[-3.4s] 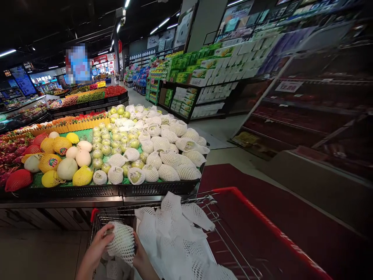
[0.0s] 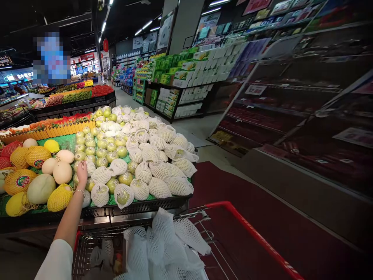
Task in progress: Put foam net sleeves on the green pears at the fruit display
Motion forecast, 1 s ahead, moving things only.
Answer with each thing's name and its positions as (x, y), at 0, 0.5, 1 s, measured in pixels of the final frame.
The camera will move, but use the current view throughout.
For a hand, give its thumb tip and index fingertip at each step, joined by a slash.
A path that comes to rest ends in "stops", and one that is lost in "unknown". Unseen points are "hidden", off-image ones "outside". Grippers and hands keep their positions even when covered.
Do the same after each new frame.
left hand: (86, 160)/(85, 161) (83, 175)/(75, 167) outside

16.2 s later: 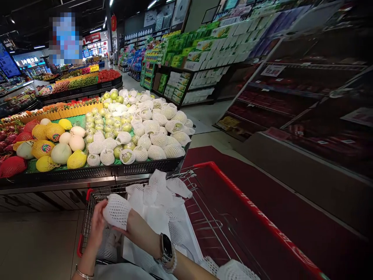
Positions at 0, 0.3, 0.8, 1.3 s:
white foam net sleeve: (117, 212) (117, 217) (119, 223) (121, 220)
left hand: (103, 214)/(104, 200) (100, 204)/(102, 197) (106, 207)/(105, 216) (105, 214)/(108, 220)

